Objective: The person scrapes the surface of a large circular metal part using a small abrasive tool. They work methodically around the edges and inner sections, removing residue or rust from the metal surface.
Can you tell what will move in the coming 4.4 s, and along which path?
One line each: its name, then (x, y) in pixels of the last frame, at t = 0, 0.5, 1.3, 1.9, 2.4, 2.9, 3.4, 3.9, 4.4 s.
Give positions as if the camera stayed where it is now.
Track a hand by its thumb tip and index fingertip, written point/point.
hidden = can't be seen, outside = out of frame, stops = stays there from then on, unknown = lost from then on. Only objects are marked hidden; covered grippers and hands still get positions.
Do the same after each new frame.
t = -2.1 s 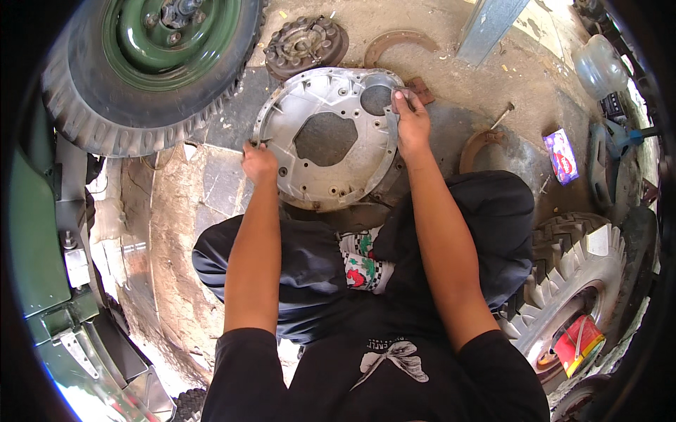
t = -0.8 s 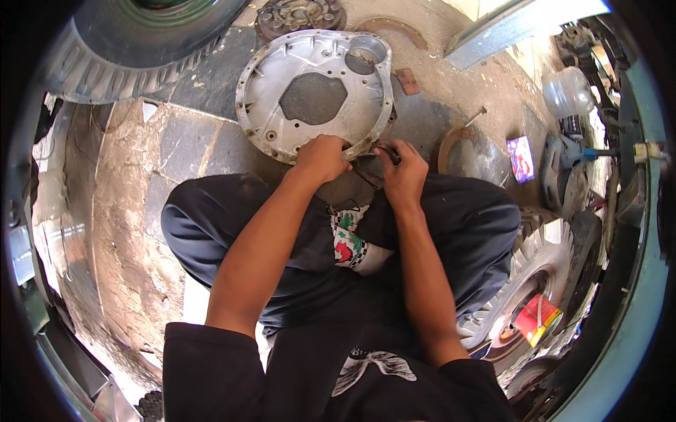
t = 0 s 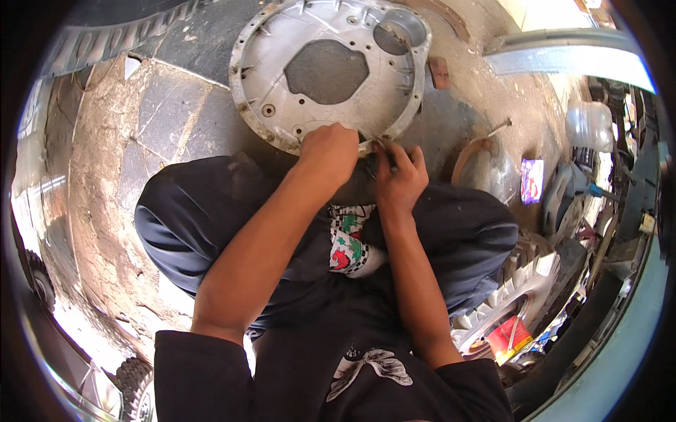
silver circular metal bell housing: (327, 72) (323, 73) (325, 73) (327, 74) (333, 79) (337, 79) (339, 80) (340, 78) (353, 86)
folded dark brown sandpaper: (384, 153) (382, 155) (392, 151) (394, 148) (382, 135) (382, 139) (380, 136) (377, 128) (373, 158)
left hand: (342, 154)/(342, 151) (350, 162)/(343, 146) (372, 153)/(366, 137) (356, 152)/(349, 137) (354, 148)/(351, 135) (351, 146)/(345, 130) (350, 147)/(344, 131) (349, 145)/(339, 127) (375, 135)/(352, 128)
right hand: (380, 148)/(386, 140) (385, 153)/(388, 144) (387, 145)/(405, 148) (383, 144)/(396, 144) (371, 133)/(398, 135) (370, 134)/(390, 136) (370, 134)/(393, 137) (365, 129)/(392, 131) (364, 155)/(386, 153)

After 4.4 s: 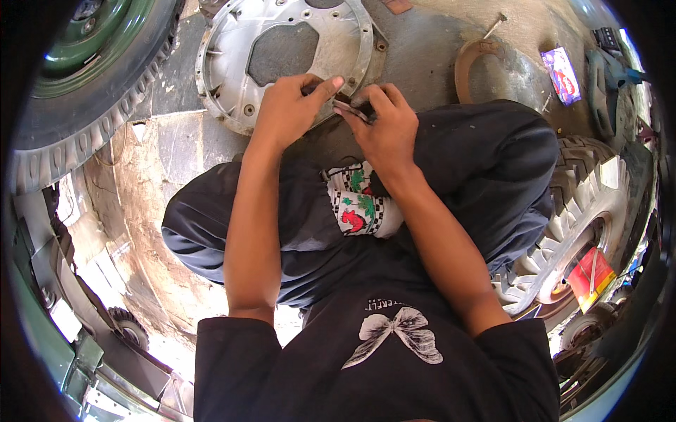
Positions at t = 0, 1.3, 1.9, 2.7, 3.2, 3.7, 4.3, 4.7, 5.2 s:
folded dark brown sandpaper: (352, 108) (329, 95) (333, 97) (326, 89) (329, 92) (322, 92) (327, 97) (328, 101) (330, 103)
left hand: (339, 86)/(323, 90) (339, 89)/(325, 91) (342, 87)/(327, 95) (327, 85)/(312, 92) (328, 88)/(317, 94) (321, 85)/(302, 90) (329, 97)/(318, 88) (343, 94)/(330, 93) (340, 99)/(322, 99)
right hand: (341, 109)/(362, 98) (358, 59)/(373, 48) (364, 49)/(377, 39) (349, 12)/(363, 7) (348, 12)/(360, 7) (348, 12)/(361, 6) (352, 12)/(364, 7) stops

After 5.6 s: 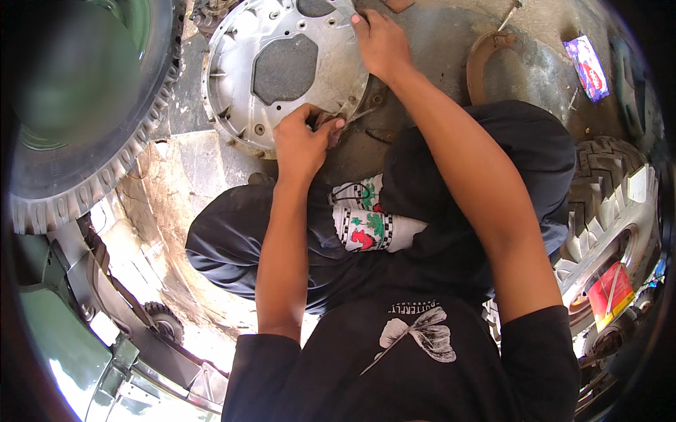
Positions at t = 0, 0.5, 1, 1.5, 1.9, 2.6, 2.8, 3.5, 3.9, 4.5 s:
folded dark brown sandpaper: (331, 127) (334, 117) (336, 117) (329, 130) (329, 125) (326, 129) (336, 125) (344, 117) (318, 107) (351, 90)
left hand: (344, 120)/(326, 122) (342, 111)/(324, 113) (343, 116)/(324, 116) (343, 125)/(323, 124) (341, 116)/(322, 119) (342, 118)/(324, 122) (345, 118)/(327, 122) (355, 110)/(337, 113) (316, 101)/(303, 101) (336, 89)/(335, 83)
right hand: (353, 18)/(362, 11) (351, 16)/(361, 10) (355, 17)/(364, 11) (354, 18)/(363, 13) (355, 16)/(360, 13) (354, 18)/(359, 13) (359, 16)/(363, 14) (356, 16)/(363, 13) (342, 13)/outside (350, 80)/(351, 71)

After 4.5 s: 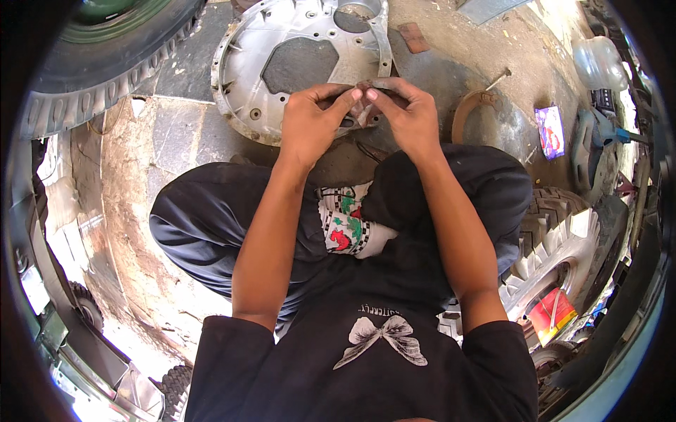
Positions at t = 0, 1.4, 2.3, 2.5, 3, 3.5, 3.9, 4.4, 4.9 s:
folded dark brown sandpaper: (364, 102) (368, 95) (376, 111) (381, 109) (379, 116) (377, 120) (376, 120) (389, 110) (395, 106)
left hand: (357, 96)/(352, 92) (359, 94)/(359, 84) (357, 126)/(350, 114) (359, 126)/(351, 114) (359, 123)/(350, 111) (348, 120)/(351, 109) stops
right hand: (368, 93)/(368, 87) (364, 96)/(367, 84) (374, 113)/(376, 103) (375, 114)/(380, 111) (372, 110)/(378, 112) (371, 113)/(377, 116) (377, 109)/(379, 112) (384, 105)/(386, 111) (390, 98)/(390, 104)

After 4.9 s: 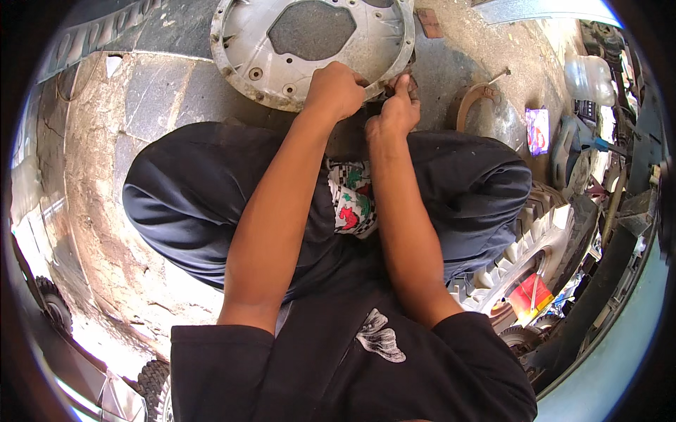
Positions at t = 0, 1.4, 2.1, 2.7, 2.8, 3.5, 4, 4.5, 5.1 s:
folded dark brown sandpaper: (404, 85) (394, 99) (390, 95) (390, 94) (389, 91) (387, 91) (387, 89) (423, 90) (433, 64)
left hand: (356, 91)/(362, 84) (357, 97)/(348, 91) (361, 103)/(349, 95) (361, 102)/(348, 95) (360, 101)/(346, 94) (359, 97)/(346, 89) (359, 97)/(346, 87) (363, 83)/(350, 79) (357, 89)/(349, 75)
right hand: (400, 77)/(397, 83) (392, 103)/(400, 93) (377, 90)/(395, 95) (375, 87)/(400, 94) (376, 87)/(401, 91) (374, 84)/(400, 92) (371, 81)/(397, 82) (404, 84)/(425, 89) (420, 60)/(425, 59)

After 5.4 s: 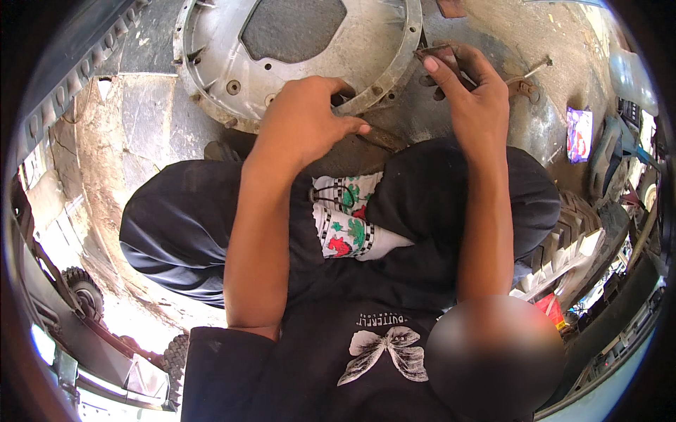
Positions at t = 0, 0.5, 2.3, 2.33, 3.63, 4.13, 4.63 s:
folded dark brown sandpaper: (444, 63) (415, 76) (417, 80) (411, 83) (428, 50) (438, 32) (478, 42)
left hand: (363, 121)/(345, 91) (366, 98)/(357, 89) (384, 108)/(357, 91) (380, 108)/(355, 93) (387, 109)/(362, 97) stops
right hand: (426, 62)/(437, 53) (403, 81)/(412, 70) (407, 76)/(419, 72) (402, 81)/(415, 76) (413, 43)/(424, 37) (420, 30)/(433, 28) (457, 31)/(455, 36)

